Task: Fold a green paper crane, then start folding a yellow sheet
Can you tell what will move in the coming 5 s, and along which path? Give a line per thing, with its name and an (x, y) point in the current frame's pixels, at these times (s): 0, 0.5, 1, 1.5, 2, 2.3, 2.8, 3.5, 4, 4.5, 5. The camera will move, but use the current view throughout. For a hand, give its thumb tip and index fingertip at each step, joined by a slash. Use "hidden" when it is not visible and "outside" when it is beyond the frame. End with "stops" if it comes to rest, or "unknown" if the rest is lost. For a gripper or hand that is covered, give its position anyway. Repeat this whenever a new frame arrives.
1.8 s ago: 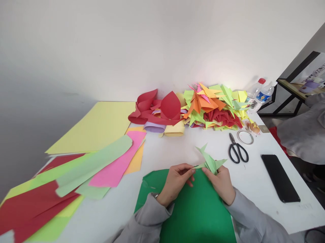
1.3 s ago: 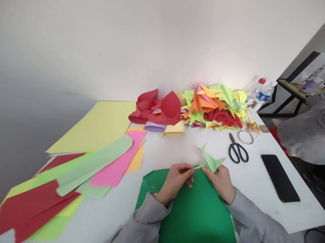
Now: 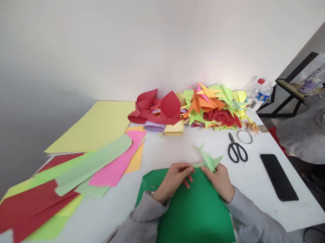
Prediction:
light green origami crane: (209, 162) (206, 172) (206, 168) (204, 169) (202, 176) (191, 160) (189, 159) (188, 160) (189, 159) (189, 158) (189, 156)
left hand: (197, 168)/(196, 171) (193, 164)/(191, 170) (191, 163)/(192, 168) (196, 175)/(193, 179) (203, 185)/(197, 192) (198, 169)/(196, 173) (197, 168)/(196, 170) (200, 178)/(201, 178) (198, 176)/(204, 173) (201, 170)/(199, 173) (201, 168)/(200, 171)
right hand: (202, 166)/(205, 171) (201, 164)/(201, 181) (199, 165)/(202, 180) (200, 174)/(207, 182) (204, 178)/(209, 184) (215, 161)/(215, 159) (200, 173)/(201, 172) (199, 174)/(200, 170) (199, 174)/(201, 169) (198, 172)/(201, 168) (199, 170)/(200, 171)

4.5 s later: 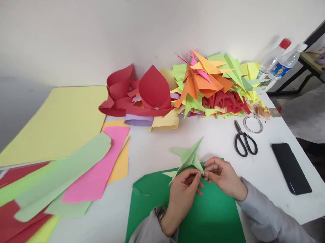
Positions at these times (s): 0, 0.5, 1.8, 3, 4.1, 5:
left hand: (205, 173)/(203, 175) (205, 171)/(204, 174) (206, 174)/(198, 177) (206, 174)/(197, 176) (206, 171)/(195, 173) (205, 170)/(197, 173)
right hand: (201, 175)/(204, 168) (202, 173)/(204, 172) (203, 174)/(204, 171) (202, 176)/(204, 167) (208, 173)/(201, 174) (206, 173)/(204, 176)

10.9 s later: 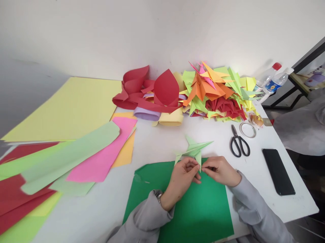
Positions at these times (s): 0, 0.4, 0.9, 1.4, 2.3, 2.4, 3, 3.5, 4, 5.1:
light green origami crane: (194, 150) (194, 149) (194, 152) (195, 152) (193, 187) (194, 186) (186, 159) (200, 159) (200, 160) (190, 181)
left hand: (203, 165)/(199, 166) (203, 164)/(199, 167) (205, 167)/(200, 169) (205, 173)/(202, 176) (199, 163)/(205, 161) unknown
right hand: (202, 169)/(201, 174) (204, 167)/(201, 169) (206, 149)/(200, 145) (207, 149)/(201, 148) (199, 171)/(196, 174) (200, 170)/(197, 173) (193, 173)/(197, 164) (213, 157)/(210, 159) (212, 158)/(209, 160) (201, 177)/(196, 179)

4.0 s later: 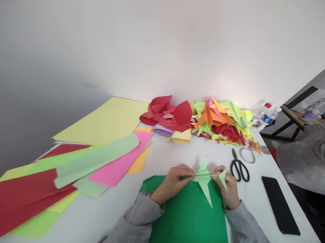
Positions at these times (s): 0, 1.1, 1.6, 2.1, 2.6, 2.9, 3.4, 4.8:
light green origami crane: (203, 177) (193, 196) (194, 194) (195, 194) (195, 193) (194, 195) (194, 194) (201, 187)
left hand: (196, 177)/(198, 178) (196, 169)/(196, 173) (193, 166)/(195, 172) (195, 169)/(197, 172) (192, 171)/(198, 170) (196, 171)/(197, 171) (195, 167)/(196, 171) (191, 164)/(194, 166)
right hand: (213, 176)/(211, 178) (203, 193)/(198, 195) (204, 192)/(200, 193) (204, 192)/(199, 193) (204, 190)/(200, 191) (203, 191)/(200, 193) (203, 192)/(199, 194) (212, 182)/(209, 185)

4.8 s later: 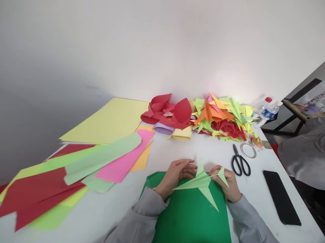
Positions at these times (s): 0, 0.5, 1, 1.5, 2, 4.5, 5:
light green origami crane: (202, 181) (209, 166) (210, 163) (208, 168) (209, 172) (234, 110) (240, 111)
left hand: (192, 159)/(195, 162) (184, 156)/(185, 157) (186, 157)/(185, 159) (194, 164)/(194, 157) (198, 169)/(198, 170) unknown
right hand: (212, 176)/(210, 179) (219, 168)/(217, 169) (220, 166)/(218, 168) (218, 168)/(217, 173) (211, 171)/(210, 172) (235, 114)/(238, 111) (246, 120)/(247, 116)

